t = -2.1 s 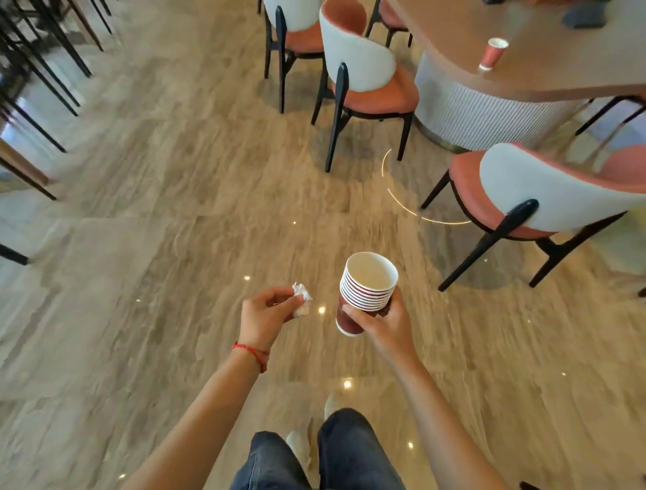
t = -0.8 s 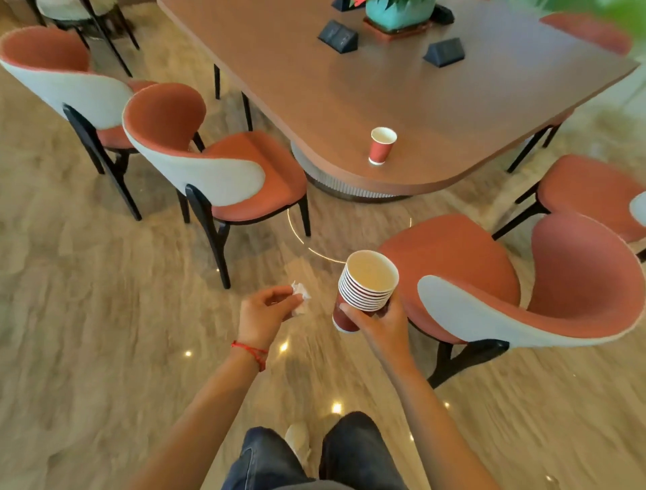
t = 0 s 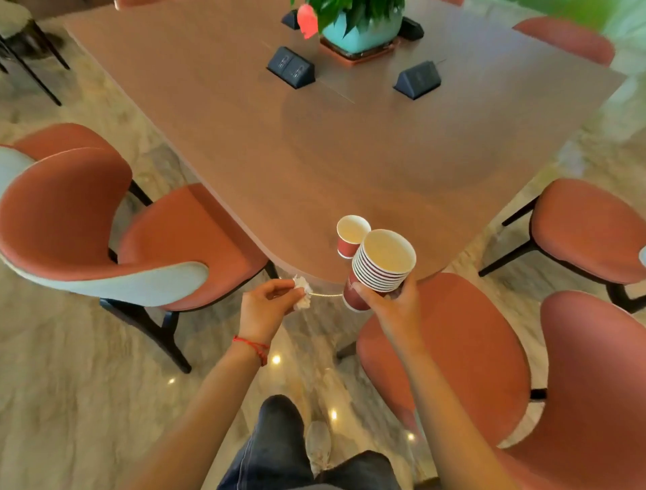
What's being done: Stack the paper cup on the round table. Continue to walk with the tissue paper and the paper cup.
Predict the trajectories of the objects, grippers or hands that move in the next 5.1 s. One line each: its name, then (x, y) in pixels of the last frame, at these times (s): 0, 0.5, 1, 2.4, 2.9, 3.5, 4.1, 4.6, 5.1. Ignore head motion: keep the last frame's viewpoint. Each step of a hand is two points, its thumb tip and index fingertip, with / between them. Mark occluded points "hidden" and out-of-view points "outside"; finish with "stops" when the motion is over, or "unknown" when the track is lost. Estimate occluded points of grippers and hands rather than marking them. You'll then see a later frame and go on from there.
crumpled white tissue: (302, 292) (312, 218) (309, 228) (192, 285) outside outside hidden hidden hidden
stack of red paper cups: (380, 267) (372, 199) (360, 214) (242, 230) outside outside hidden hidden hidden
red paper cup: (351, 236) (351, 236) (351, 236) (243, 264) outside outside outside hidden hidden
left hand: (302, 289)/(297, 282) (311, 218)/(307, 211) (308, 226)/(306, 221) (189, 283)/(185, 280) outside outside unknown
right hand: (353, 286)/(382, 255) (346, 213)/(375, 193) (338, 225)/(367, 207) (231, 262)/(240, 229) outside outside unknown

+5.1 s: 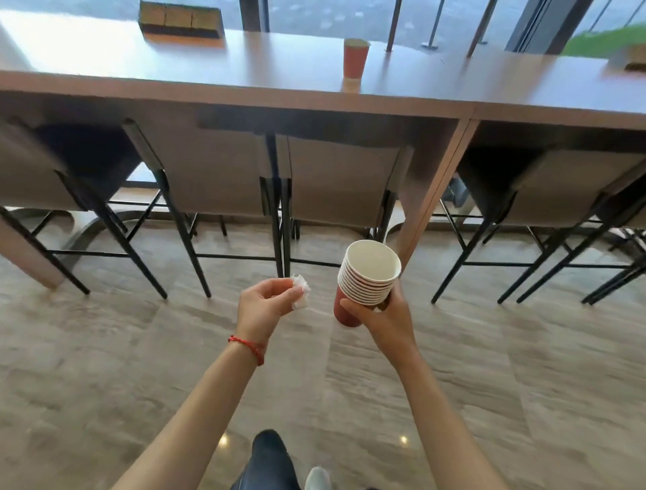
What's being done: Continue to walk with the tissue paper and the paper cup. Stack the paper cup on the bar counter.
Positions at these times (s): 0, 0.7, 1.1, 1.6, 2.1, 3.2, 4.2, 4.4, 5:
crumpled white tissue: (300, 291) (320, 111) (333, 53) (329, 47) (329, 55) (432, 81) outside outside outside
stack of red paper cups: (368, 276) (366, 104) (378, 32) outside (359, 40) (478, 77) outside outside outside
red paper cup: (349, 310) (350, 128) (363, 61) (359, 29) hidden hidden hidden hidden hidden
red paper cup: (354, 59) (354, 59) (354, 59) (354, 59) (353, 72) (452, 108) outside outside outside
left hand: (304, 287)/(300, 283) (322, 106)/(321, 104) (334, 52)/(333, 48) (330, 46)/(328, 41) (329, 54)/(328, 51) (435, 77)/(434, 74) outside outside outside
right hand: (339, 305)/(366, 274) (345, 118)/(366, 102) (359, 47)/(376, 38) (355, 14)/(368, 7) (347, 54)/(360, 46) (450, 88)/(478, 81) outside outside outside

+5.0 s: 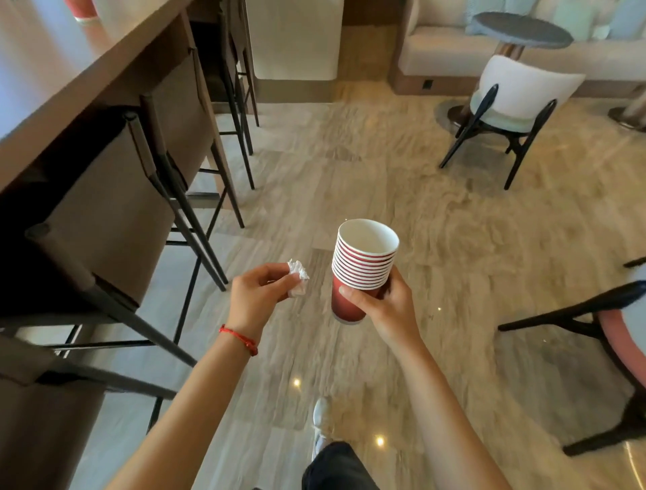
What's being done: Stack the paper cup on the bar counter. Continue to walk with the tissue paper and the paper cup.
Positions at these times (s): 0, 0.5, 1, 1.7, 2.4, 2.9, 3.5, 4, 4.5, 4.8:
crumpled white tissue: (298, 277) (316, 131) (299, 47) (289, 13) outside outside outside (76, 1) outside outside
stack of red paper cups: (363, 259) (367, 112) (345, 33) outside outside outside outside outside outside outside
red paper cup: (350, 303) (358, 150) (339, 63) (320, 14) (225, 1) outside outside hidden hidden hidden
red paper cup: (81, 8) (81, 8) (81, 8) (81, 8) (81, 8) (81, 8) (81, 8) (81, 8) (81, 2) outside
left hand: (298, 274)/(295, 270) (316, 129)/(314, 126) (299, 46)/(297, 44) (288, 11)/(287, 9) outside outside outside (73, 1)/outside outside outside
right hand: (341, 290)/(357, 262) (352, 132)/(364, 120) (333, 47)/(343, 40) (316, 6)/(316, 1) (217, 3)/outside outside outside outside outside outside

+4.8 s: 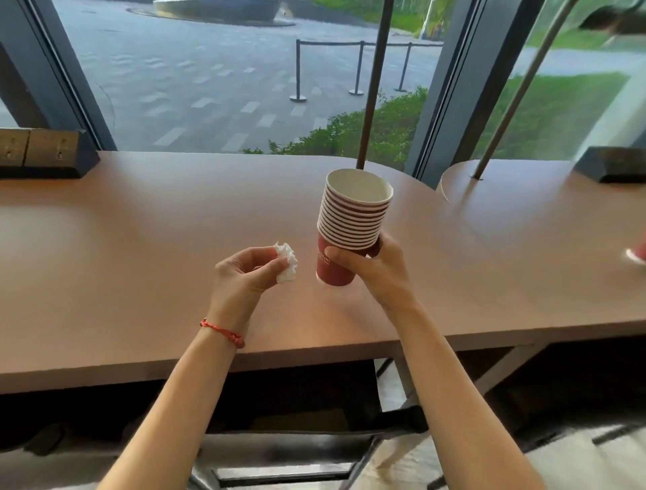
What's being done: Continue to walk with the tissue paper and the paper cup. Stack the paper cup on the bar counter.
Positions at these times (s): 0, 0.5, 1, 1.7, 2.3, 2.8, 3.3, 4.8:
crumpled white tissue: (287, 262) (446, 314) outside outside outside outside outside outside
stack of red paper cups: (353, 212) (560, 311) outside outside outside outside outside hidden
red paper cup: (337, 264) (534, 376) outside outside outside hidden hidden hidden
red paper cup: (638, 252) (638, 252) (638, 252) (638, 252) (638, 252) (638, 252) outside hidden
left hand: (289, 258)/(284, 252) (449, 311)/(447, 303) outside outside outside outside outside outside
right hand: (327, 256)/(345, 224) (514, 351)/(532, 310) outside outside outside outside outside unknown

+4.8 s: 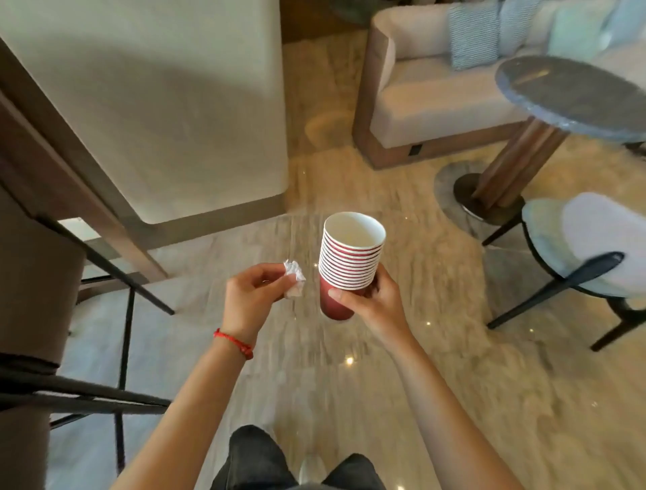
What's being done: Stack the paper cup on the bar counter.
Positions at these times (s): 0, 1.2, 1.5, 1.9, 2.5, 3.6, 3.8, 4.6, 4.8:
crumpled white tissue: (294, 278) (586, 267) outside outside outside outside outside outside outside
stack of red paper cups: (350, 253) outside outside outside outside outside outside outside outside
red paper cup: (338, 301) (586, 335) outside outside outside outside outside outside outside
left hand: (293, 274)/(292, 271) (591, 268)/(599, 256) outside outside outside outside outside outside outside
right hand: (328, 292)/(346, 261) (594, 320)/outside outside outside outside outside outside outside outside

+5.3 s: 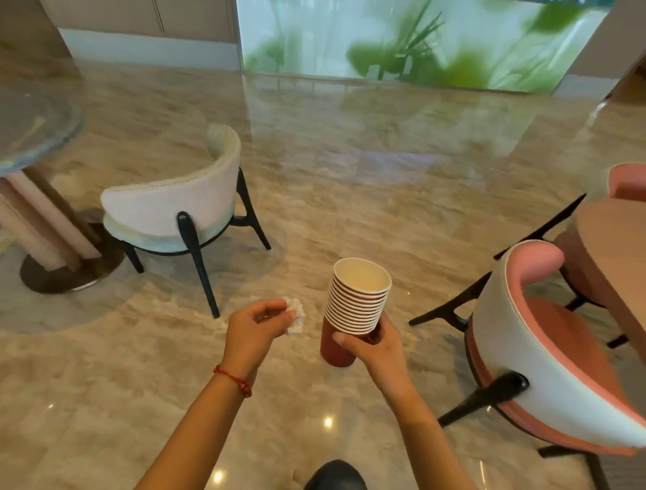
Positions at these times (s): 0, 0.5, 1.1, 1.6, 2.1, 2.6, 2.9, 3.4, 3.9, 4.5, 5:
crumpled white tissue: (295, 314) (313, 180) (318, 105) (341, 81) (372, 57) (404, 52) (425, 52) (469, 64) (506, 76) (552, 89) (601, 99)
stack of red paper cups: (357, 298) (354, 167) (348, 100) (366, 77) (390, 54) (422, 50) (439, 51) (487, 56) (525, 74) (570, 91) (624, 98)
red paper cup: (338, 347) (344, 195) (339, 119) (357, 91) (382, 65) (409, 58) (425, 56) (471, 62) (509, 79) (553, 94) (608, 102)
left hand: (295, 309)/(289, 300) (314, 177)/(311, 171) (318, 104)/(316, 99) (341, 80)/(339, 77) (372, 57)/(371, 53) (405, 53)/(406, 48) (426, 52)/(427, 48) (471, 63)/(473, 63) (507, 75)/(509, 74) (553, 89)/(554, 87) (603, 99)/(603, 98)
right hand: (332, 337)/(351, 301) (340, 188)/(351, 170) (337, 115)/(345, 104) (355, 87)/(362, 83) (381, 59)/(388, 61) (409, 53)/(417, 57) (425, 52)/(435, 56) (473, 58)/(483, 60) (510, 77)/(521, 77) (555, 92)/(565, 93) (610, 98)/(618, 102)

